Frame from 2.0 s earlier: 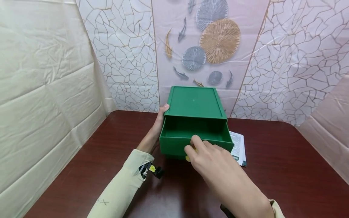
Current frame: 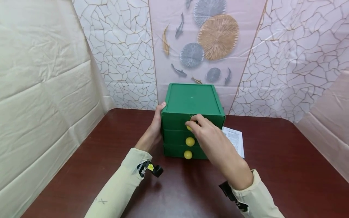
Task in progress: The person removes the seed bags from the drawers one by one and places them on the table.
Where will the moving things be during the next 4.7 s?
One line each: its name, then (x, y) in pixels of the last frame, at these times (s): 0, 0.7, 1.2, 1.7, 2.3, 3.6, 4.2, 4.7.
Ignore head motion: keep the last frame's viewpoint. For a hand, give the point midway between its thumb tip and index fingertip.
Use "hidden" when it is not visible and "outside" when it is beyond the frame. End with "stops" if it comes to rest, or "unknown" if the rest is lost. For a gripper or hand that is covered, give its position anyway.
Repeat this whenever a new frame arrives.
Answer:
left hand: (173, 105) (171, 103) (171, 104) (171, 104) (170, 104) (169, 114) stops
right hand: (191, 129) (203, 115) (214, 106) (217, 105) (216, 107) (216, 106) (215, 114) (191, 136)

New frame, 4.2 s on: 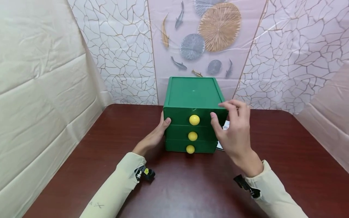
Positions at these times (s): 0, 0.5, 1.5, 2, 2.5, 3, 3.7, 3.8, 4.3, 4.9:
green drawer with yellow knob: (193, 133) (192, 133) (193, 135) (193, 138) (195, 144) (196, 151) (197, 158) stops
right hand: (219, 109) (194, 132) (194, 139) (194, 145) (198, 154) (199, 166) (199, 183) (198, 184) (195, 192) (201, 165)

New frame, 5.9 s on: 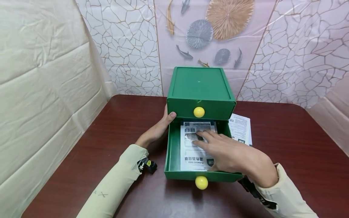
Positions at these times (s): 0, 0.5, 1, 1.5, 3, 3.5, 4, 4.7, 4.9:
white seed packet with printed text: (197, 147) (199, 140) (200, 131) (200, 124) (219, 136) (236, 135) (251, 124) (268, 103) (262, 97)
right hand: (202, 156) (205, 156) (214, 141) (212, 130) (225, 136) (236, 134) (261, 122) (283, 94) (278, 95)

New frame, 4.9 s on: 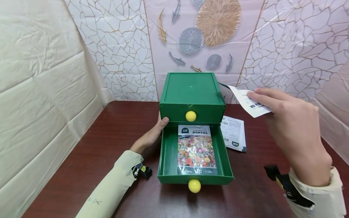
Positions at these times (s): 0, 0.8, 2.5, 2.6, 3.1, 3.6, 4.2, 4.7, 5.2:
white seed packet with printed text: (246, 101) (235, 115) (233, 132) (233, 132) (229, 132) stops
right hand: (262, 98) (244, 117) (228, 141) (228, 140) (232, 134) (235, 129) (224, 140) (207, 151) (196, 159)

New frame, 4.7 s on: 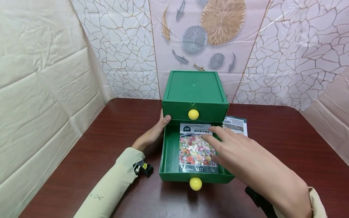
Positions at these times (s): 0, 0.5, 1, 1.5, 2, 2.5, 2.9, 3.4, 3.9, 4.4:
colorful flower-print seed packet: (197, 148) (197, 148) (196, 148) (195, 148) (195, 147) (196, 142) (195, 134) stops
right hand: (209, 150) (198, 158) (197, 158) (198, 159) (199, 161) (203, 152) (206, 140) (202, 139) (201, 141) (205, 137)

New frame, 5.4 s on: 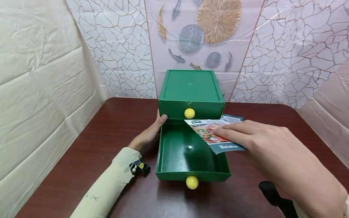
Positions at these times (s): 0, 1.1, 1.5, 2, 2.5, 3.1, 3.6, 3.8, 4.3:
colorful flower-print seed packet: (215, 135) (237, 110) (237, 102) (240, 97) (236, 103) (231, 118) (229, 120) (230, 124) (231, 128)
right hand: (229, 145) (260, 115) (258, 105) (254, 100) (249, 107) (237, 118) (233, 126) (230, 130) (227, 137)

